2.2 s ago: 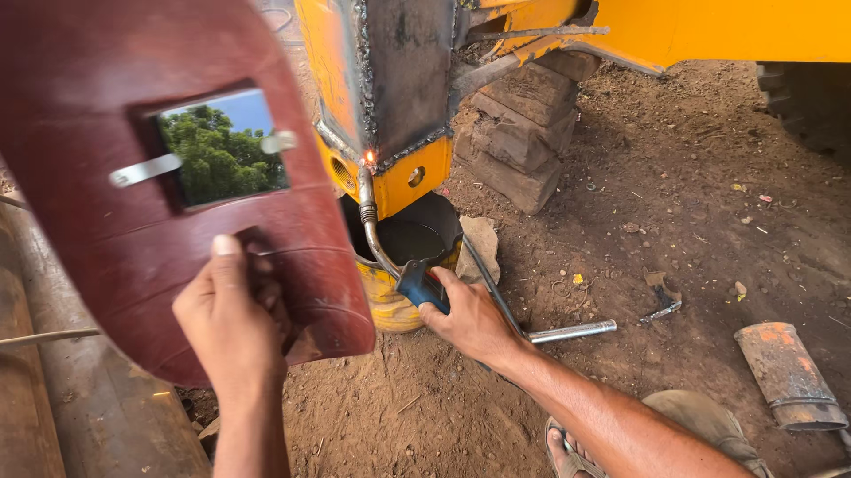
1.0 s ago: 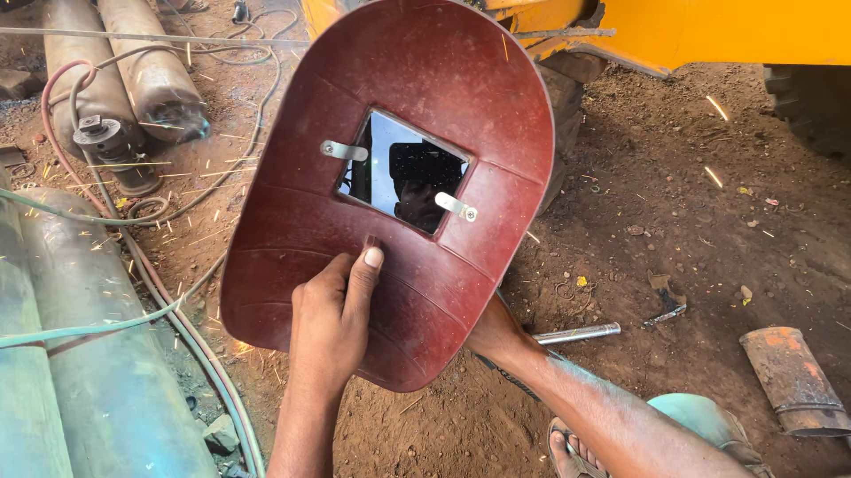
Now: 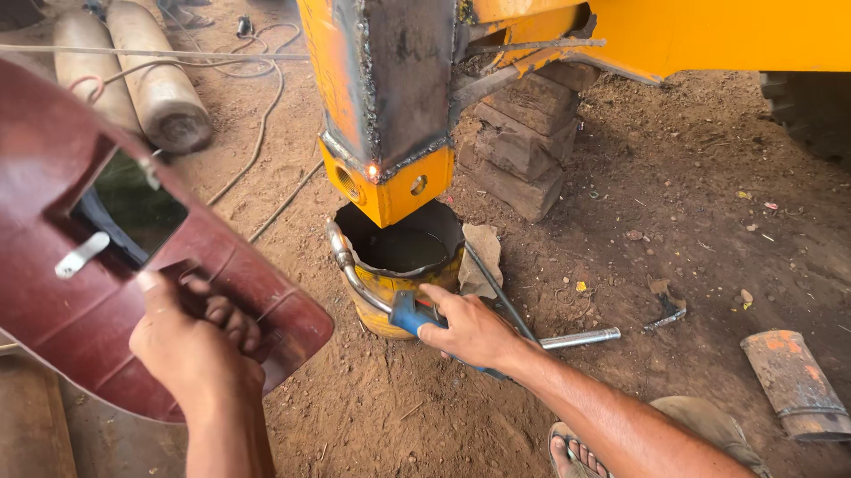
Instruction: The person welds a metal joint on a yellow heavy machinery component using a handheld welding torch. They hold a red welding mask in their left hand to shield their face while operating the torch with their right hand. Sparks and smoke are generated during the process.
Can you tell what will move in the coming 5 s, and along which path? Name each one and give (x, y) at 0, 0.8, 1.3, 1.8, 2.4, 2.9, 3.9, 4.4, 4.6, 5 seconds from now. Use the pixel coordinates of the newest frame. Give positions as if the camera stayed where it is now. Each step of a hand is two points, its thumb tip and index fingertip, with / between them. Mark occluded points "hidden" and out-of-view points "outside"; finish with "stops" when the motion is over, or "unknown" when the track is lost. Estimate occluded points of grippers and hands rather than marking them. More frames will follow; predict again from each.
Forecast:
red welding mask: (126, 252) (130, 276) (96, 245) (221, 361) (202, 389) (185, 300) (213, 276) (211, 264) (215, 264) (199, 226)
blue-handled welding torch: (410, 313) (433, 312) (533, 291) (589, 298) (580, 294) (526, 234) (528, 244) (534, 237) (529, 235) (476, 253)
left hand: (141, 274)/(204, 293) (148, 289)/(204, 296) (154, 261)/(197, 294) (246, 362)/(245, 381) (225, 368)/(228, 395) (219, 299)/(238, 327) (248, 278)/(265, 303) (246, 276)/(262, 314) (248, 275)/(265, 313) (225, 251)/(268, 277)
right hand: (424, 332)/(428, 282) (433, 346)/(431, 300) (524, 315)/(527, 296) (572, 313)/(582, 289) (566, 303)/(580, 268) (528, 233)/(518, 224) (515, 252)/(520, 227) (523, 241)/(525, 220) (526, 237)/(525, 216) (473, 263)/(456, 245)

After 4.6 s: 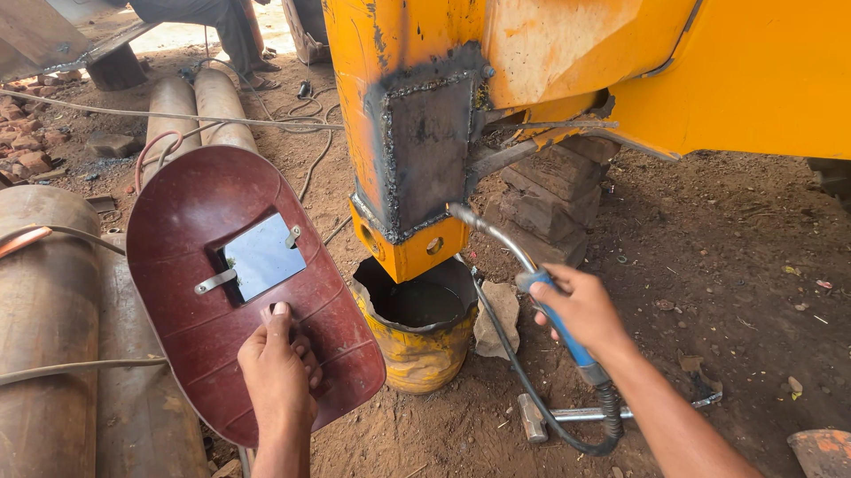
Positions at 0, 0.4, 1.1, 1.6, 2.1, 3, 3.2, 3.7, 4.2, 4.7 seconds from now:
red welding mask: (250, 292) (241, 258) (169, 226) (348, 205) (424, 217) (328, 221) (228, 237) (221, 221) (352, 204) (430, 214)
blue-handled welding torch: (539, 285) (485, 300) (441, 270) (515, 407) (514, 407) (470, 295) (452, 280) (456, 275) (494, 355) (520, 397)
left hand: (276, 304)/(287, 339) (260, 282)/(292, 307) (220, 281)/(267, 304) (340, 279)/(356, 287) (400, 290)/(406, 315) (330, 278)/(357, 297) (261, 283)/(302, 305) (262, 286)/(304, 307) (345, 288)/(370, 307) (399, 294)/(412, 303)
right hand: (535, 288)/(537, 267) (479, 309)/(467, 291) (432, 285)/(451, 265) (433, 286)/(441, 279) (445, 292)/(441, 279) (441, 297)/(451, 275) (449, 295)/(456, 276) (452, 289)/(459, 271) (459, 282)/(453, 272) (470, 289)/(463, 269)

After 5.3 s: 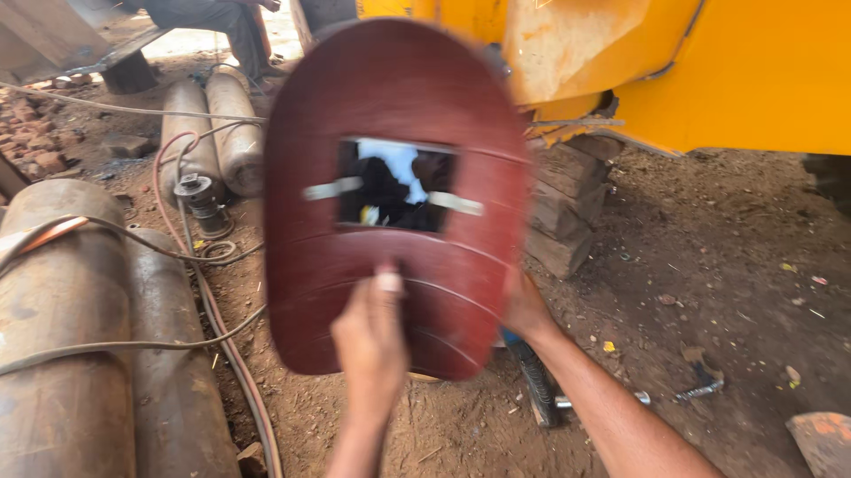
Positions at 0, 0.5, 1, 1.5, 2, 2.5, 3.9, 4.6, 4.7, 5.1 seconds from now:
red welding mask: (395, 204) (203, 337) (241, 284) (298, 249) (327, 233) (481, 232) (497, 238) stops
blue-handled welding torch: (515, 343) (547, 316) (574, 268) (564, 262) (560, 257) (592, 319) (601, 331) (600, 326) stops
left hand: (380, 277)/(396, 290) (202, 334)/(239, 339) (255, 304)/(290, 325) (313, 283)/(343, 308) (345, 275)/(371, 305) (460, 285)/(460, 305) (476, 291)/(476, 315) stops
right hand: (471, 284)/(473, 251) (540, 331)/(534, 304) (567, 268)/(561, 259) (562, 254)/(552, 258) (559, 247)/(547, 251) (558, 245)/(551, 242) (575, 262)/(568, 259) (567, 263)/(561, 257) stops

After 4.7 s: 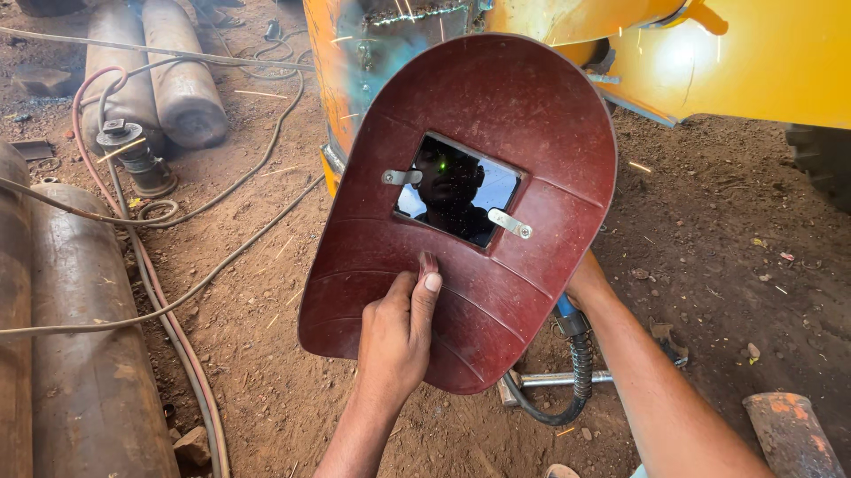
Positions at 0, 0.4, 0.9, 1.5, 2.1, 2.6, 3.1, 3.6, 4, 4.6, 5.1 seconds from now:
right hand: (535, 241)/(531, 234) (530, 244)/(526, 238) (524, 245)/(523, 232) (520, 248)/(521, 233) (519, 247)/(521, 237) (518, 245)/(521, 231) (514, 248)/(519, 235) stops

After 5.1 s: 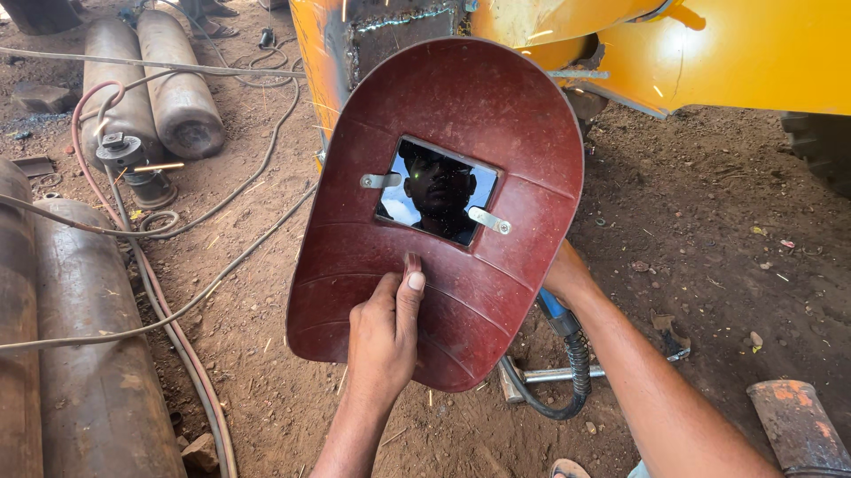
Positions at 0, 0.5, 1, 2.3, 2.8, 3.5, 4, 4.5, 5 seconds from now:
left hand: (414, 273)/(418, 298) (411, 275)/(417, 302) (408, 276)/(415, 302) (408, 276)/(404, 305) stops
right hand: (507, 249)/(511, 236) (504, 250)/(508, 237) (503, 249)/(509, 237) (501, 251)/(506, 236) (500, 251)/(503, 234) (497, 255)/(506, 233) stops

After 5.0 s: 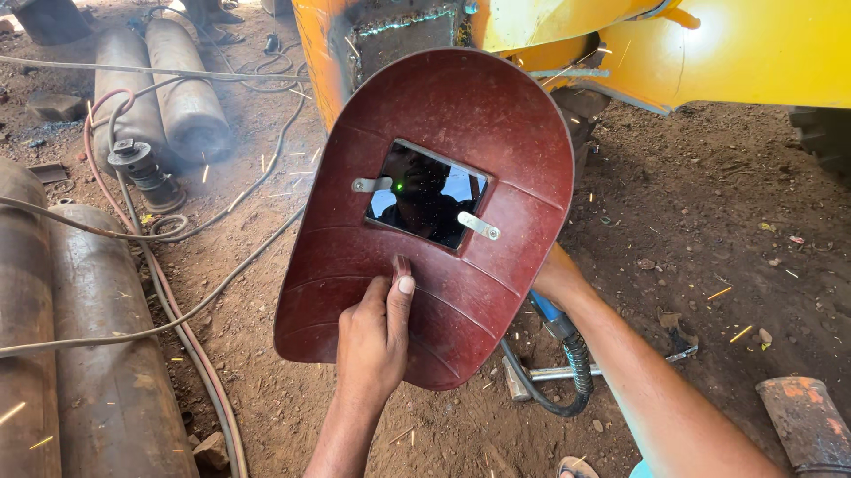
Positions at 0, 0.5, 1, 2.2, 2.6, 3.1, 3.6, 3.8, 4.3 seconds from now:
red welding mask: (424, 220) (424, 220) (420, 222) (412, 222) (409, 221) (140, 227) (143, 227) (153, 226) (199, 215)
blue-handled welding torch: (547, 309) (546, 310) (544, 309) (539, 309) (537, 310) (507, 248) (489, 265) (499, 249) (494, 247)
left hand: (404, 278)/(403, 305) (402, 278)/(402, 305) (399, 280)/(398, 305) (391, 280)/(391, 310) (387, 278)/(388, 305) (179, 274)/(229, 299) (184, 272)/(232, 300) (189, 270)/(236, 301) (231, 266)/(271, 294)
right hand: (495, 257)/(502, 236) (494, 257)/(498, 235) (488, 259)/(495, 233) (485, 259)/(488, 259) (481, 259)/(483, 263) (500, 240)/(491, 246) (482, 259)/(477, 263) (493, 242)/(487, 249) (490, 240)/(483, 250)

